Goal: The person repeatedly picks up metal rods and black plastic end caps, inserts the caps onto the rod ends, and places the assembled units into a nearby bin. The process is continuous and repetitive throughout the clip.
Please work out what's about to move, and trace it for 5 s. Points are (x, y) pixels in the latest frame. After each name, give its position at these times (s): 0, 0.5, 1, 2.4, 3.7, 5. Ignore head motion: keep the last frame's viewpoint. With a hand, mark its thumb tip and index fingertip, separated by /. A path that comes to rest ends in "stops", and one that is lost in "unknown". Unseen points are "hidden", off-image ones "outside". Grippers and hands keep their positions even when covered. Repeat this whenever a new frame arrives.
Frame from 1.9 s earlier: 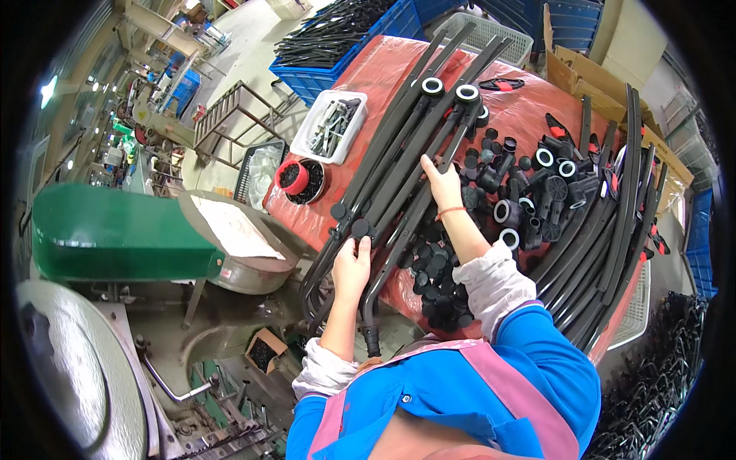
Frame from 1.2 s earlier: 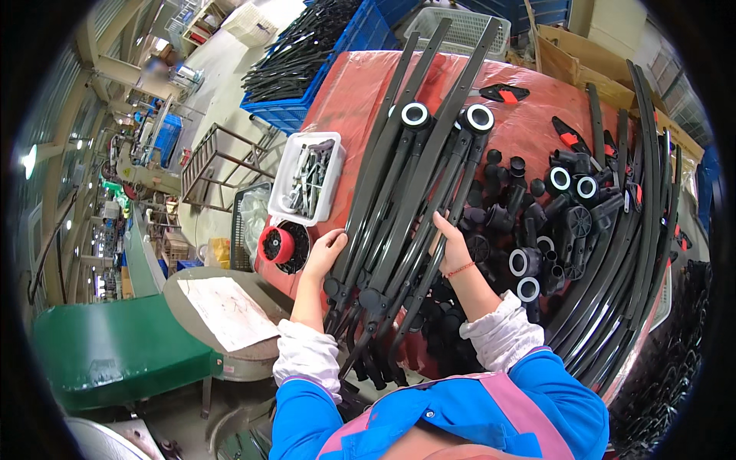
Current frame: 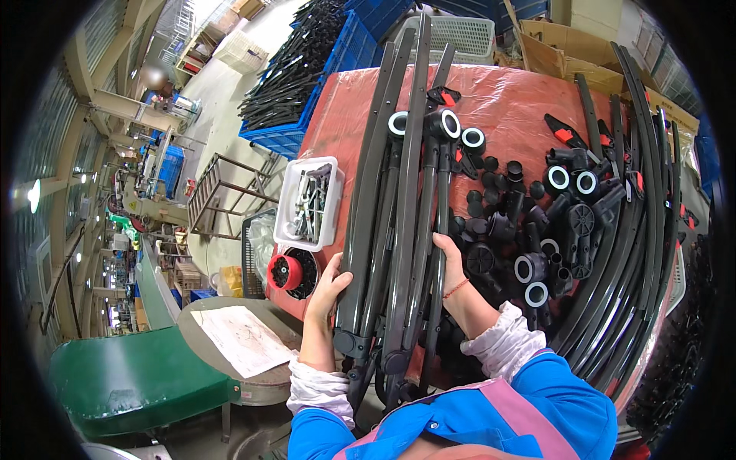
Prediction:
bundle of black folding tube frames: (396, 228) (421, 249) (627, 395) hidden hidden hidden
left hand: (350, 274)/(352, 252) (340, 324)/(336, 267) outside/(566, 405) unknown
right hand: (435, 232)/(413, 237) (480, 269)/(443, 270) (623, 414)/(614, 410) unknown

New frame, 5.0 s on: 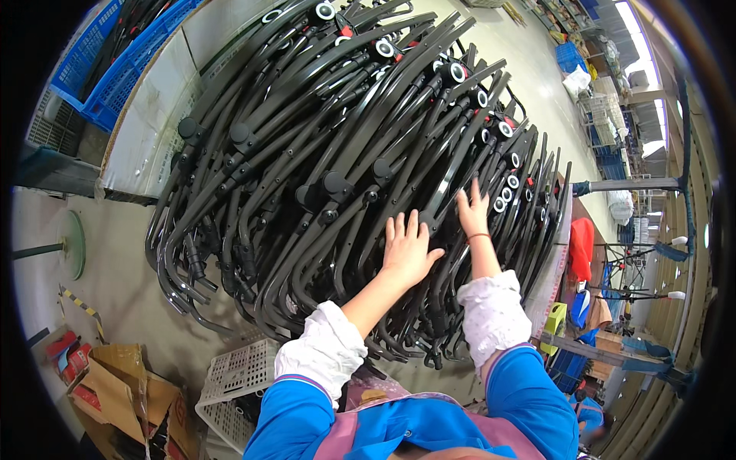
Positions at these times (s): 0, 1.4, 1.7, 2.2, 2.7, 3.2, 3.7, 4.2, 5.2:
left hand: (439, 253)/(423, 219) outside outside outside outside outside outside outside outside
right hand: (460, 192)/(480, 176) outside outside outside outside outside outside outside outside

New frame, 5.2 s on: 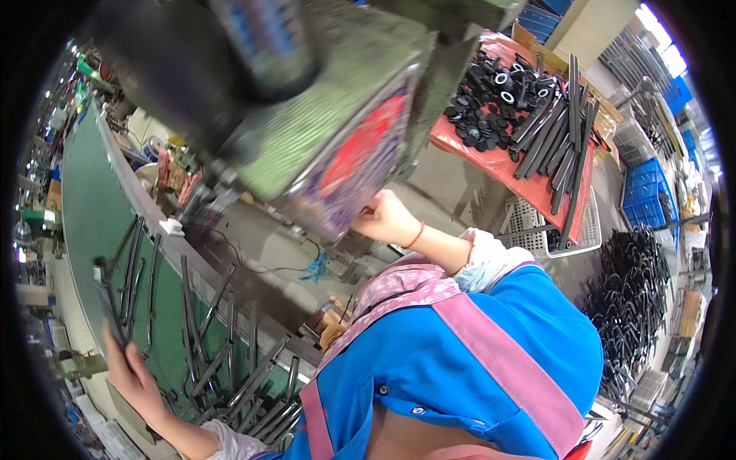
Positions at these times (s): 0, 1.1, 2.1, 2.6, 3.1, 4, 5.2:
bent black tube with round bracket: (120, 336) (385, 287) (337, 339) (319, 344) (288, 324) (280, 321) (279, 348)
black plastic hinge joint with white ring: hidden (474, 78) (417, 192) (391, 220) (370, 207) (369, 202) (377, 201)
left hand: (124, 348)/(106, 327) (395, 290)/(383, 275) (368, 290)/(352, 272) (351, 297)/(338, 279) (324, 267)/(313, 250) (328, 259)/(318, 247) (325, 288)/(311, 269)
right hand: (350, 220)/(351, 215) (467, 87)/(476, 74) (416, 204)/(396, 188) (379, 228)/(368, 222) (357, 197)/(348, 187) (364, 195)/(352, 189) (367, 144)/(357, 143)

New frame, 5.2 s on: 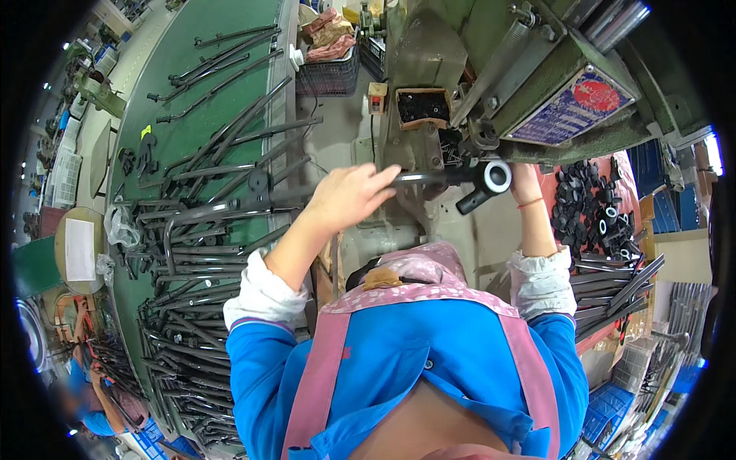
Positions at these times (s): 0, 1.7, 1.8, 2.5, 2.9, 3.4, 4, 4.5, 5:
bent black tube with round bracket: (311, 194) (308, 245) (305, 241) (295, 228) (288, 234) (269, 227) (263, 227) (259, 218) (242, 206)
black plastic hinge joint with white ring: (489, 178) (453, 209) (457, 207) (452, 228) (431, 237) (415, 231) (409, 225) (406, 215) (403, 208)
black metal tube with angled end: hidden hidden hidden hidden hidden (234, 298) (231, 293) (255, 260) (264, 280)
left hand: (388, 195)/(394, 171) (374, 242)/(376, 222) (374, 239)/(376, 218) (366, 242)/(370, 222) (226, 313)/(226, 300) (226, 295)/(230, 281) (242, 291)/(236, 280) (269, 263)/(279, 243) (279, 285)/(278, 261)
right hand: (507, 144)/(499, 137) (466, 151)/(465, 149) (462, 165)/(461, 167) (451, 233)/(447, 217) (425, 234)/(425, 228) (406, 223)/(405, 218) (402, 225)/(398, 215) (400, 215)/(394, 203) (397, 204)/(389, 193)

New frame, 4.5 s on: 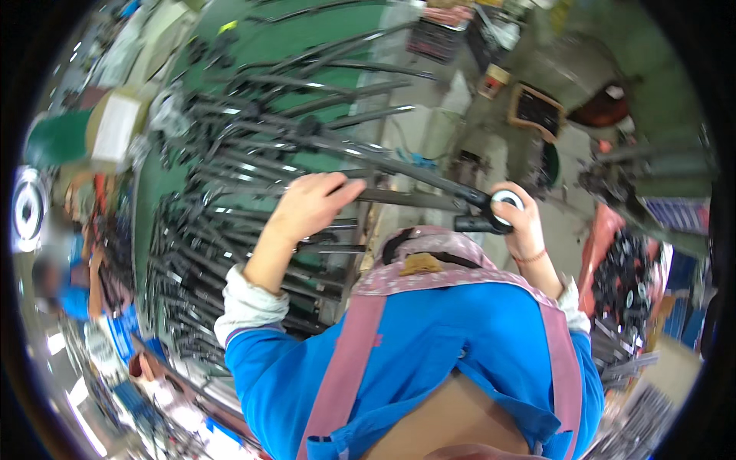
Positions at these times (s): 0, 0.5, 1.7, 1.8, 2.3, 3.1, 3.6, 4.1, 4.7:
bent black tube with round bracket: (347, 148) (343, 129) (419, 123) (419, 120) (438, 114) (439, 107) (426, 116) (411, 115) (406, 114)
black plastic hinge joint with white ring: (499, 209) (505, 203) (544, 217) (550, 219) (573, 211) (572, 198) (566, 196) stops
black metal tube with angled end: (328, 191) (337, 218) (416, 208) (429, 208) (469, 159) (473, 144) (462, 151) (427, 147) (418, 149)
left hand: (339, 199)/(362, 183) (342, 226)/(354, 202) (415, 205)/(443, 163) (426, 201)/(459, 144) (465, 165)/(518, 146) (469, 151)/(513, 130) (466, 160)/(505, 141) (435, 151)/(458, 119) (439, 155)/(460, 126)
right hand: (495, 207)/(491, 193) (503, 197)/(497, 182) (544, 216)/(537, 196) (547, 222)/(542, 200) (578, 201)/(575, 194) (580, 183)/(585, 169) (570, 173)/(576, 157) (570, 193)/(573, 175) (573, 200)/(572, 180)

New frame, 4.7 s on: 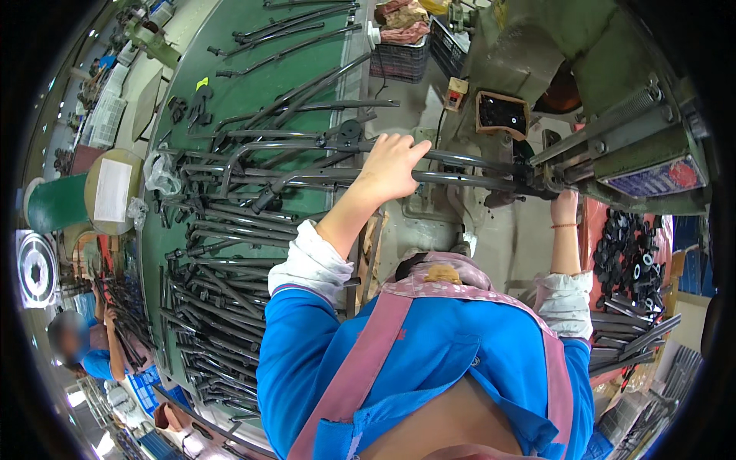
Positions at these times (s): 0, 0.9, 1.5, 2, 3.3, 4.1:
bent black tube with round bracket: (374, 145) (374, 217) (381, 218) (393, 210) (480, 265) (518, 268)
black plastic hinge joint with white ring: (541, 184) (537, 204) (529, 219) (529, 245) (559, 262) (586, 281)
black metal tube with angled end: (391, 176) (395, 240) (403, 243) (405, 241) (491, 277) (525, 282)
long curved black bar: hidden hidden hidden hidden (662, 335) (641, 341)
left hand: (409, 179)/(424, 146) (397, 238)/(409, 203) (400, 243)/(417, 211) (401, 240)/(422, 211) (467, 245)/(483, 233) (495, 267)/(499, 235)
right hand: (555, 187)/(550, 167) (498, 117)/(501, 115) (514, 124)/(515, 121) (525, 185)/(527, 181) (507, 275)/(513, 251) (625, 335)/(630, 348)

